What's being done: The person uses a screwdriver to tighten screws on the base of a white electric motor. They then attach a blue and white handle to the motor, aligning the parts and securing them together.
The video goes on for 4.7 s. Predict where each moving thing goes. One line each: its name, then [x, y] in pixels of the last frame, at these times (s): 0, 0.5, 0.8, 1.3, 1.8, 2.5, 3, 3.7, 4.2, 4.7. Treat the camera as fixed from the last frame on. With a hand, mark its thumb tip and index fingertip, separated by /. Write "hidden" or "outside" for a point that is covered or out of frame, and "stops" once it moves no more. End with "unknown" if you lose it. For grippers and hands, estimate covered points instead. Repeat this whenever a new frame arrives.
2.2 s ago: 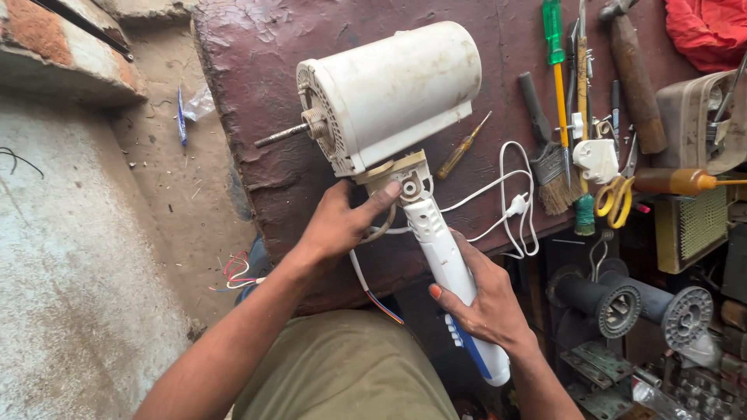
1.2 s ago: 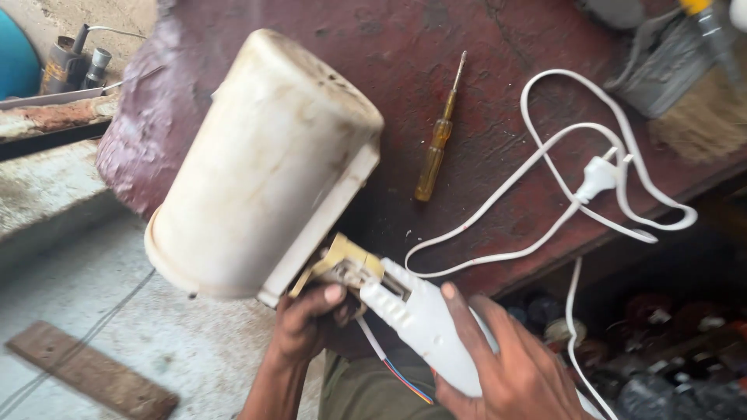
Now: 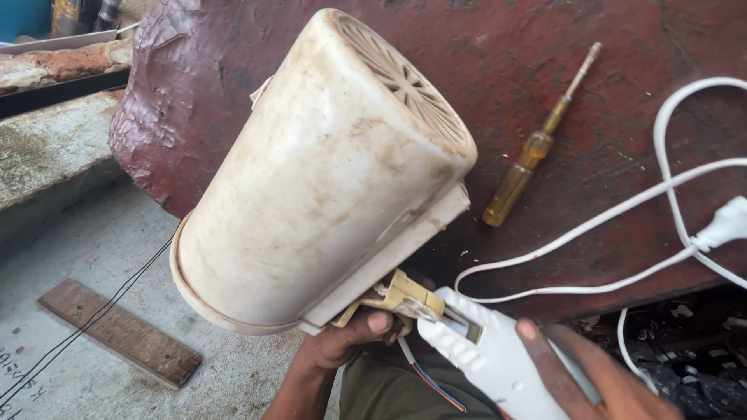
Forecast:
white electric motor: [321, 181] [329, 177] [319, 182] [359, 191] [367, 189] [343, 216] [341, 214] [347, 217] [328, 226] [333, 232]
blue and white handle: [531, 379] [541, 383] [543, 375] [542, 385] outside outside outside outside outside outside
left hand: [381, 325]/[412, 292] [387, 319]/[411, 293] [378, 326]/[403, 292] [411, 335]/[423, 300] [384, 343]/[408, 304] [365, 371]/[393, 323] [370, 370]/[395, 322] [370, 372]/[397, 324] [358, 387]/[389, 335] [354, 389]/[388, 335]
right hand: [524, 394]/[522, 324] [517, 402]/[527, 322] [537, 396]/[534, 318] [516, 404]/[524, 315] outside/[512, 359] outside/[519, 353] outside/[508, 345] outside/[514, 366] outside outside/[579, 405]

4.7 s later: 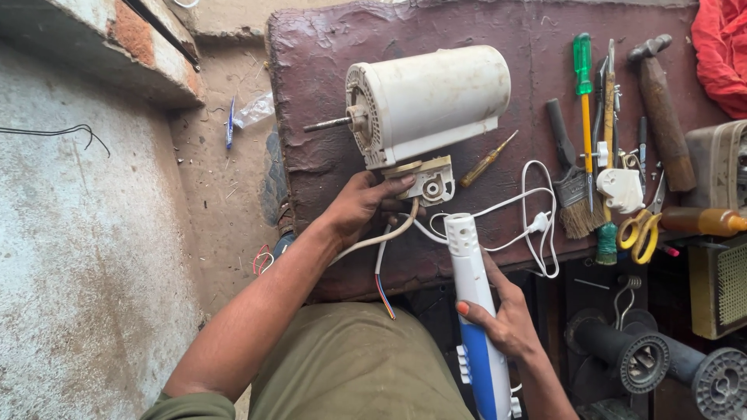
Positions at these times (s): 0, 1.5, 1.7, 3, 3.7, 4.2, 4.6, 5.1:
white electric motor: [426, 107] [422, 108] [425, 108] [424, 93] [414, 105] [416, 102] [417, 95] [427, 109]
blue and white handle: [479, 321] [563, 149] [563, 149] [563, 149] [582, 161] [641, 275] [585, 319] [475, 282]
small amber screwdriver: [488, 160] [491, 141] [499, 136] [479, 211] [411, 208] stops
left hand: [408, 179]/[414, 177] [331, 201]/[330, 190] [398, 192]/[385, 179] [409, 155]/[423, 164] [400, 165]/[417, 178] [406, 170]/[419, 179] [410, 174]/[417, 176] [434, 235]/[420, 175]
right hand: [458, 306]/[476, 249] [476, 156]/[489, 147] [477, 164]/[487, 152] [469, 222]/[481, 211] [587, 127]/[600, 95] [635, 315]/[602, 225] [555, 364]/[561, 280] [464, 273]/[471, 220]

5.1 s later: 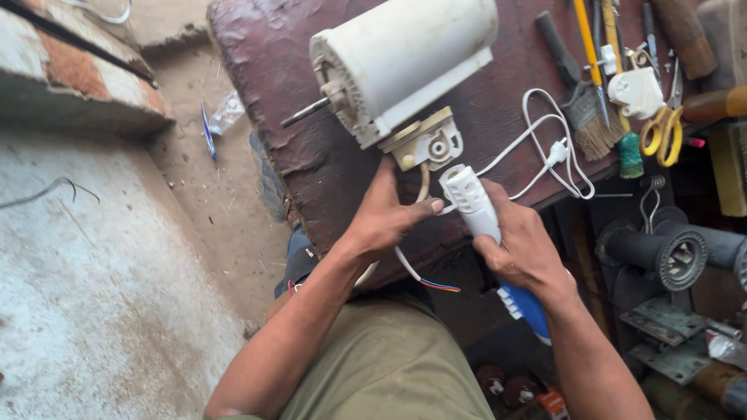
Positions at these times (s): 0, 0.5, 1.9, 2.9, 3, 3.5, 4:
blue and white handle: [502, 251] [482, 231] [465, 219] [456, 222] [459, 221] [485, 202] [468, 201]
left hand: [444, 204]/[414, 143] [443, 195]/[412, 144] [415, 159]/[411, 166] [409, 152]/[409, 154] [411, 151]/[412, 158] [409, 145]/[414, 148] [413, 149]/[414, 152]
right hand: [483, 234]/[479, 177] [482, 217]/[475, 162] [446, 210]/[453, 158] [437, 202]/[456, 157] [435, 203]/[456, 159] [459, 192]/[472, 141] [439, 184]/[454, 134]

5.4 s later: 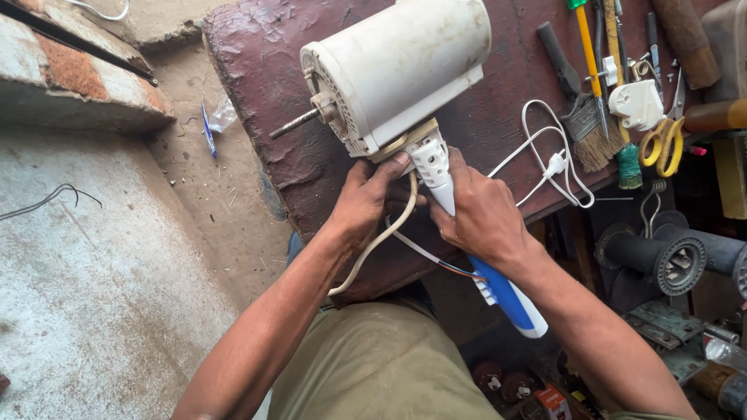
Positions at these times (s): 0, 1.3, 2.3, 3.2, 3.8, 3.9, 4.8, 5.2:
white electric motor: [394, 73] [390, 62] [397, 71] [402, 66] [400, 49] [404, 46] stops
blue and white handle: [476, 239] [463, 240] [471, 227] [466, 234] [464, 258] [462, 252] [460, 249] [465, 246]
left hand: [403, 156]/[404, 159] [399, 150]/[393, 154] [402, 159]/[406, 165] [398, 167]/[384, 163] [448, 129]/[431, 133] [438, 127]/[422, 131] [453, 111]/[438, 126] [443, 115]/[435, 123]
right hand: [434, 202]/[451, 148] [422, 195]/[444, 166] [424, 208]/[446, 114] [434, 209]/[457, 137] [472, 323]/[518, 275] [468, 318]/[507, 277] [476, 305]/[510, 275] [483, 305]/[515, 266]

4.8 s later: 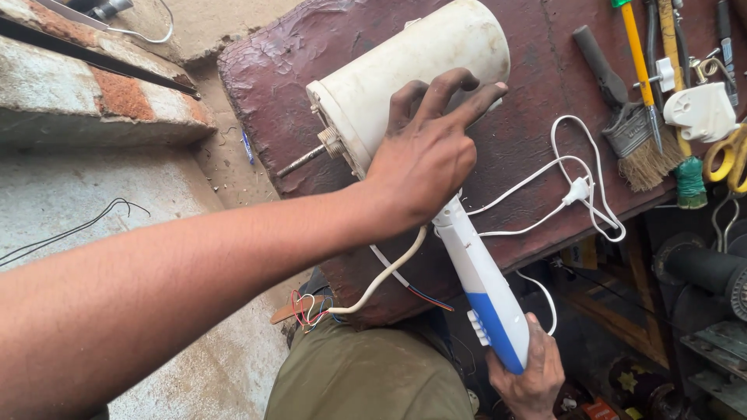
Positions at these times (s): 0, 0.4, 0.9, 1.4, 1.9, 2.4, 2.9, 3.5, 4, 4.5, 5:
white electric motor: [406, 87] [405, 86] [407, 80] [406, 78] [408, 70] [410, 68] [405, 76] [404, 84] [407, 84] [403, 108] [410, 125]
blue and white handle: [481, 280] [487, 277] [489, 272] [488, 269] [485, 273] [476, 279] [482, 271] [471, 268] [526, 313] [634, 286] [619, 277]
left hand: [459, 157]/[445, 170] [449, 160]/[443, 165] [429, 181]/[451, 144] [415, 175]/[411, 174] [423, 178]/[412, 185] [426, 175]/[413, 182] [410, 181]/[418, 185] [440, 180]/[441, 174] [425, 180]/[436, 180] [413, 212]/[447, 188] [407, 255]/[448, 231]
right hand: [496, 339]/[533, 314] [504, 339]/[538, 306] [505, 336]/[538, 295] [515, 327]/[547, 286] [507, 330]/[542, 288] [485, 348]/[527, 305] [494, 340]/[531, 290] [438, 247]/[467, 184] [488, 270]/[510, 219] [601, 253]/[646, 182] [610, 293]/[605, 188]

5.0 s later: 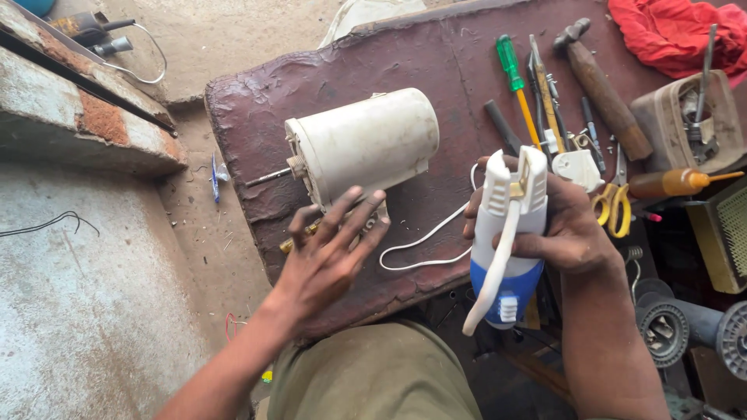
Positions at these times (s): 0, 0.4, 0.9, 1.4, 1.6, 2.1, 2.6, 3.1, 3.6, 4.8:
blue and white handle: [509, 239] [489, 260] [474, 299] [471, 291] [486, 284] [515, 177] [515, 153] [506, 158] stops
small amber screwdriver: [306, 232] [306, 232] [306, 232] [306, 232] [306, 232] [306, 232] [315, 228] [370, 295] [447, 206] [429, 211]
left hand: [355, 239]/[388, 216] [462, 269]/[499, 225] [436, 322]/[462, 293] [406, 252]/[422, 217] [358, 223]/[356, 205] [347, 294]/[339, 265] [306, 248]/[292, 227] [364, 340]/[354, 316] [326, 299]/[319, 275] [338, 221]/[331, 200]
right hand: [503, 250]/[492, 170] [492, 289]/[468, 223] [482, 339]/[445, 267] [479, 330]/[442, 247] [482, 313]/[459, 228] [490, 119]/[511, 84] [495, 91]/[526, 61] [370, 319]/[359, 296] [439, 230]/[437, 206] [353, 301]/[366, 286]

